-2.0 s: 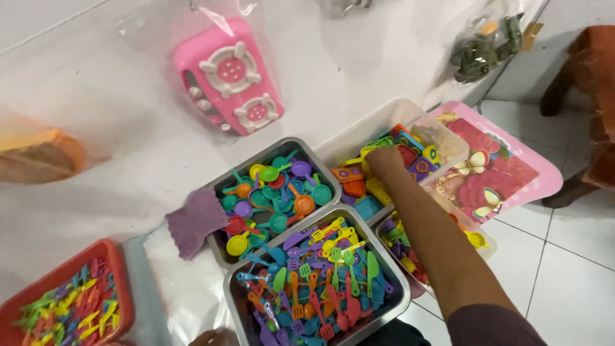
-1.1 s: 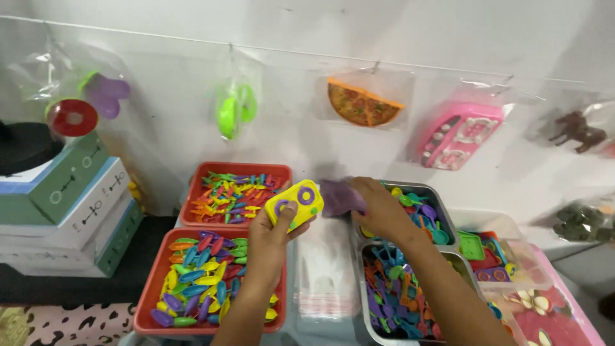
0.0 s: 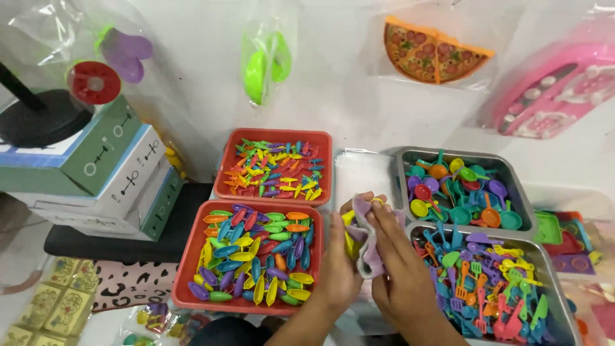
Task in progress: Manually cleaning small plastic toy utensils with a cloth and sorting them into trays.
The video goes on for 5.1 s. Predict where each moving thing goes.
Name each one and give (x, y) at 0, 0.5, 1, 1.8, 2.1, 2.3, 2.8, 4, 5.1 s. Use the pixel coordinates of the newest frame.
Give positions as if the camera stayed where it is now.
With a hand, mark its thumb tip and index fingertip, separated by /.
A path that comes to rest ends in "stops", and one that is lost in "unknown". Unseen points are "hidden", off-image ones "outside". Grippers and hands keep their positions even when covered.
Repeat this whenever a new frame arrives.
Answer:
yellow toy stove with purple burners: (350, 231) (369, 232) (366, 223) (362, 210) (364, 209) (360, 220) (350, 249) (346, 242) (353, 212)
purple and gray cloth: (366, 236) (437, 207) (355, 240) (347, 251) (347, 246) (371, 223) (370, 215) (372, 226) (342, 255)
left hand: (333, 216)/(370, 198) (342, 212)/(371, 197) (317, 209)/(364, 186) (347, 217)/(357, 191) (345, 217)/(360, 194) (335, 225)/(358, 210) (336, 217)/(364, 204) (330, 210)/(364, 193) (314, 210)/(353, 185)
right hand: (382, 274)/(369, 218) (425, 225)/(435, 201) (358, 274)/(350, 234) (349, 293)/(337, 246) (350, 285)/(342, 240) (370, 260)/(371, 216) (373, 252)/(375, 209) (384, 255)/(376, 221) (353, 291)/(340, 250)

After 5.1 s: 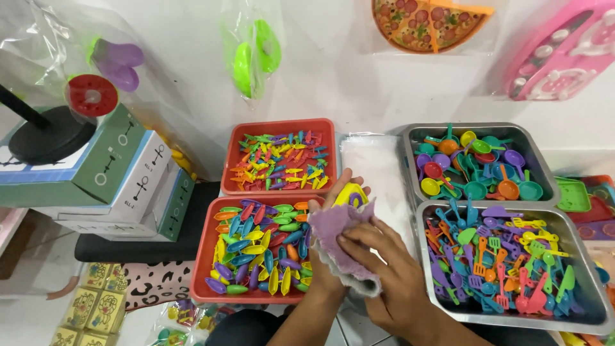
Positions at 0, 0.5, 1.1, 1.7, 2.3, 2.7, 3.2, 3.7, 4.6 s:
yellow toy stove with purple burners: (351, 200) (340, 202) (357, 225) (347, 190) (372, 197) (365, 219) (369, 234) (373, 218) (384, 236)
purple and gray cloth: (343, 245) (338, 244) (376, 202) (343, 230) (423, 218) (392, 225) (389, 223) (430, 198) (412, 196)
left hand: (310, 202)/(350, 173) (290, 199)/(344, 173) (320, 194)/(358, 189) (295, 196)/(348, 175) (358, 206)/(342, 170) (358, 212)/(365, 181) (368, 223)/(344, 166) (363, 209)/(365, 197) (380, 229)/(384, 215)
right hand: (357, 279)/(339, 240) (348, 273)/(337, 245) (384, 225)/(377, 197) (353, 264)/(345, 212) (409, 229)/(416, 188) (396, 233)/(387, 198) (389, 235)/(381, 195) (438, 183)/(425, 181) (414, 201)/(410, 197)

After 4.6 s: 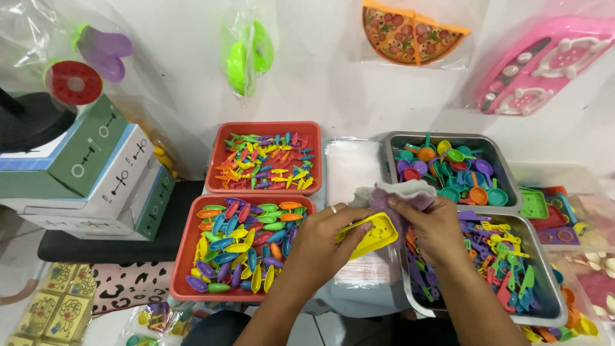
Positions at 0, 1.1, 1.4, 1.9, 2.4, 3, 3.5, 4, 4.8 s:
yellow toy stove with purple burners: (370, 235) (349, 223) (369, 218) (363, 216) (355, 212) (354, 207) (364, 218) (343, 205) (338, 212)
purple and gray cloth: (394, 200) (375, 207) (401, 210) (391, 198) (382, 204) (390, 201) (396, 196) (360, 216) (380, 221)
left hand: (366, 229)/(370, 215) (346, 209)/(346, 201) (359, 215)/(361, 206) (357, 218)/(337, 182) (357, 212)/(336, 188) (358, 218)/(347, 207) (370, 229)/(361, 222) (325, 203)/(344, 202) (322, 198)/(339, 200)
right hand: (396, 204)/(392, 201) (375, 223)/(370, 229) (393, 206)/(399, 199) (379, 218)/(376, 209) (381, 218)/(380, 210) (387, 206)/(384, 202) (386, 206)/(384, 211) (366, 238)/(355, 212) (398, 203)/(393, 196)

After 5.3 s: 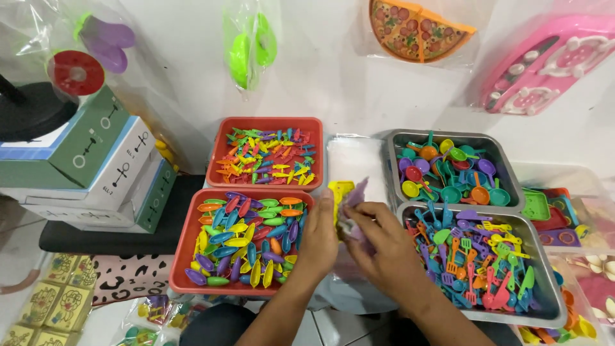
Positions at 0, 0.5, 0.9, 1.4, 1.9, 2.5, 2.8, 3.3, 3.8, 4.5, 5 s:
yellow toy stove with purple burners: (340, 204) (346, 213) (352, 213) (355, 214) (357, 218) (358, 214) (355, 218) (350, 215) (357, 219) stops
purple and gray cloth: (353, 211) (359, 206) (368, 212) (368, 213) (376, 222) (374, 215) (369, 211) (376, 227) (371, 205) (391, 192) (379, 197)
left hand: (325, 202)/(333, 196) (331, 201)/(340, 198) (339, 206)/(342, 194) (343, 207)/(349, 197) (339, 205)/(345, 195) (341, 208)/(349, 201) (339, 205)/(345, 198) (332, 201)/(345, 199) (347, 216)/(349, 207) (344, 207)/(354, 209) (348, 202)/(367, 202)
right hand: (348, 242)/(345, 211) (367, 231)/(357, 211) (363, 229)/(359, 215) (367, 229)/(365, 212) (372, 221)/(378, 212) (363, 233)/(363, 220) (366, 228)/(359, 213) (371, 224)/(376, 209) (371, 222)/(366, 207) (372, 215)/(368, 201) (373, 215)/(370, 201)

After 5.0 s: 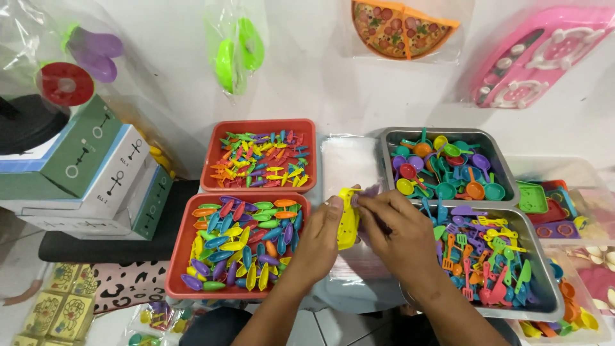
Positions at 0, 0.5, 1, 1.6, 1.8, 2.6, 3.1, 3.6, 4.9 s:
yellow toy stove with purple burners: (347, 219) (351, 225) (336, 208) (338, 209) (335, 205) (341, 205) (338, 202) (347, 209) (328, 204)
purple and gray cloth: (367, 196) (371, 201) (349, 210) (352, 209) (349, 243) (352, 255) (347, 256) (359, 249) (407, 176)
left hand: (336, 203)/(357, 201) (342, 211)/(354, 224) (315, 202)/(327, 203) (318, 199)/(334, 199) (312, 197)/(336, 198) (320, 205)/(338, 193) (318, 201)/(344, 200) (328, 205)/(353, 187) (334, 195)/(327, 175)
right hand: (362, 214)/(359, 200) (356, 220)/(355, 208) (343, 231)/(339, 222) (347, 229)/(341, 217) (343, 237)/(339, 230) (341, 239)/(338, 230) (337, 246)/(336, 238) (351, 229)/(352, 218) (433, 173)/(430, 171)

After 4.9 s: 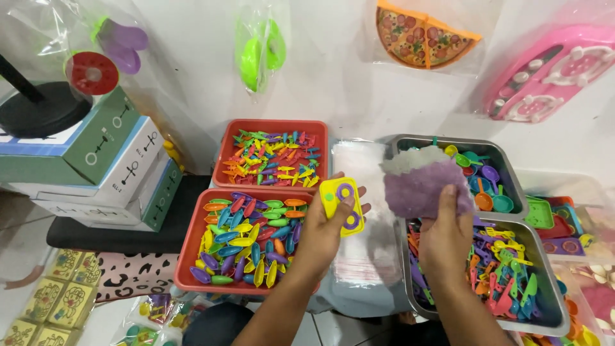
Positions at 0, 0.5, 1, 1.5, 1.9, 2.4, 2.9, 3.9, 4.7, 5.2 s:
yellow toy stove with purple burners: (343, 206) (349, 214) (356, 223) (358, 225) (360, 226) (361, 228) (335, 190) (357, 220) (315, 194) (341, 192)
purple and gray cloth: (424, 184) (353, 206) (368, 205) (346, 213) (350, 213) (372, 196) (351, 211) (383, 204) (337, 234) (333, 230)
left hand: (350, 197)/(343, 177) (316, 197)/(361, 177) (332, 201)/(375, 186) (312, 201)/(356, 180) (326, 199)/(367, 190) (342, 200)/(379, 205) (322, 200)/(349, 195) (346, 199)/(363, 214) (288, 181)/(306, 160) (305, 198)/(344, 176)
right hand: (451, 183)/(446, 181) (349, 229)/(354, 183) (365, 221)/(366, 183) (350, 238)/(351, 191) (354, 228)/(354, 185) (386, 212)/(382, 193) (359, 255)/(341, 203) (381, 225)/(379, 193) (346, 257)/(340, 213) (348, 265)/(329, 210)

